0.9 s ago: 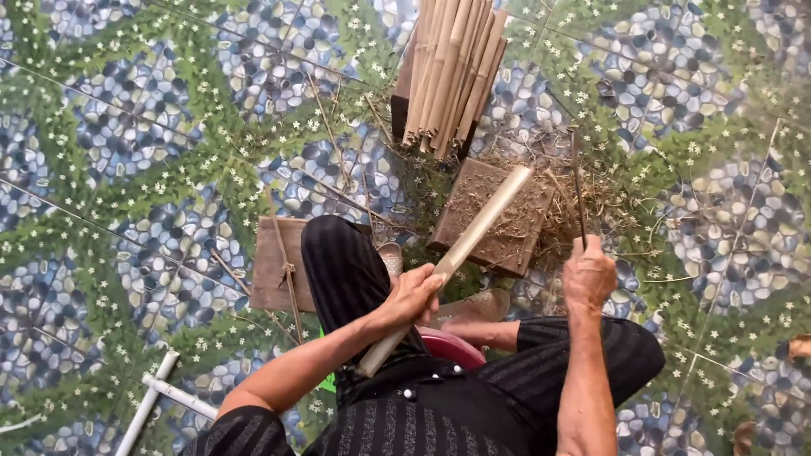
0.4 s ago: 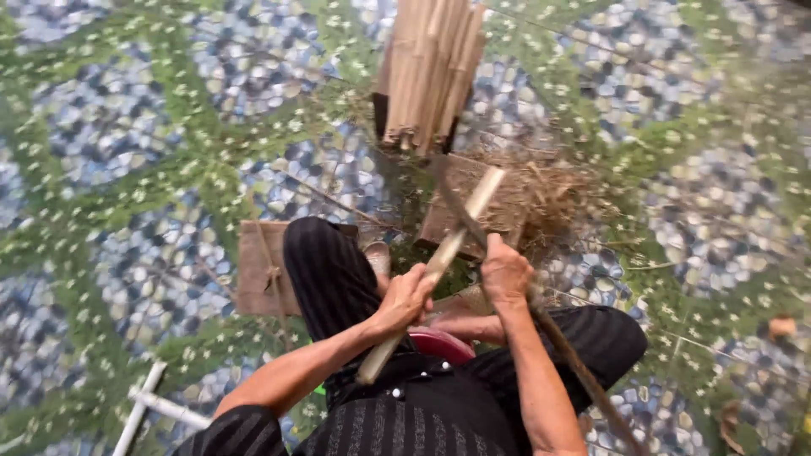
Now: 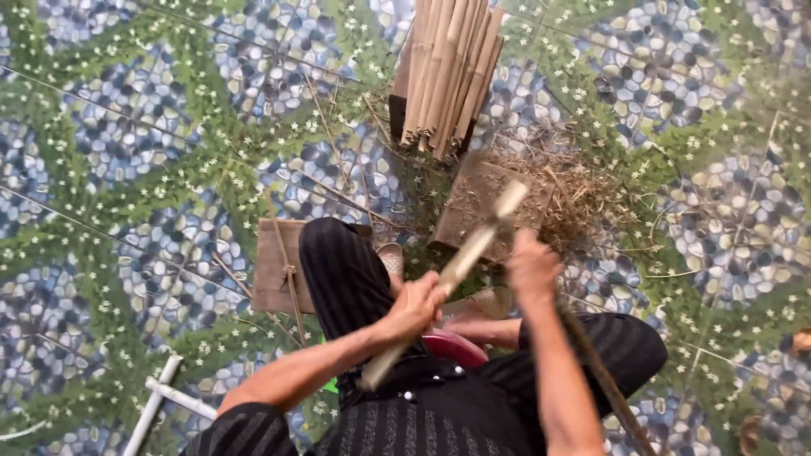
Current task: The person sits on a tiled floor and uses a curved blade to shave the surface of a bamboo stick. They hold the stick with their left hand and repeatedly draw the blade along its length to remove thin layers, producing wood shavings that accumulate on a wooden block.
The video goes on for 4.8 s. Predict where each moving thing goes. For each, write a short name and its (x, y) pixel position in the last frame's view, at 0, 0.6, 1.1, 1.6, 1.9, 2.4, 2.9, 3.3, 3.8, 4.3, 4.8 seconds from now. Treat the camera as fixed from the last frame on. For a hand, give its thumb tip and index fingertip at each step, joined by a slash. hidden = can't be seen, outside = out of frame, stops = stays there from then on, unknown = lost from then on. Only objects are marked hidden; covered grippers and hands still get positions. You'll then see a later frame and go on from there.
split bamboo stick: (444, 285) (437, 293) (446, 290) (463, 267) (444, 291) (444, 292) (446, 275) (444, 299) (444, 292) (452, 274) (440, 268)
long-handled curved knife: (541, 281) (577, 263) (546, 289) (517, 306) (580, 258) (541, 290) (542, 298) (566, 266) (529, 307) (505, 310) (539, 281)
left hand: (447, 283)/(444, 292) (435, 304)/(435, 308) (450, 284)/(452, 297) (463, 270)/(461, 277) (441, 293)/(456, 305) (452, 316)/(453, 303) (458, 287)/(454, 276) (443, 311)/(447, 307) (450, 279)/(455, 287) (452, 261)/(456, 272) (441, 273)/(443, 281)
right hand: (518, 253)/(516, 250) (566, 231)/(570, 232) (521, 256)/(517, 257) (500, 275)/(496, 276) (565, 234)/(568, 238) (519, 260)/(516, 259) (522, 268)/(521, 266) (554, 245)/(552, 246) (511, 273)/(507, 270) (489, 286)/(487, 282) (523, 250)/(529, 259)

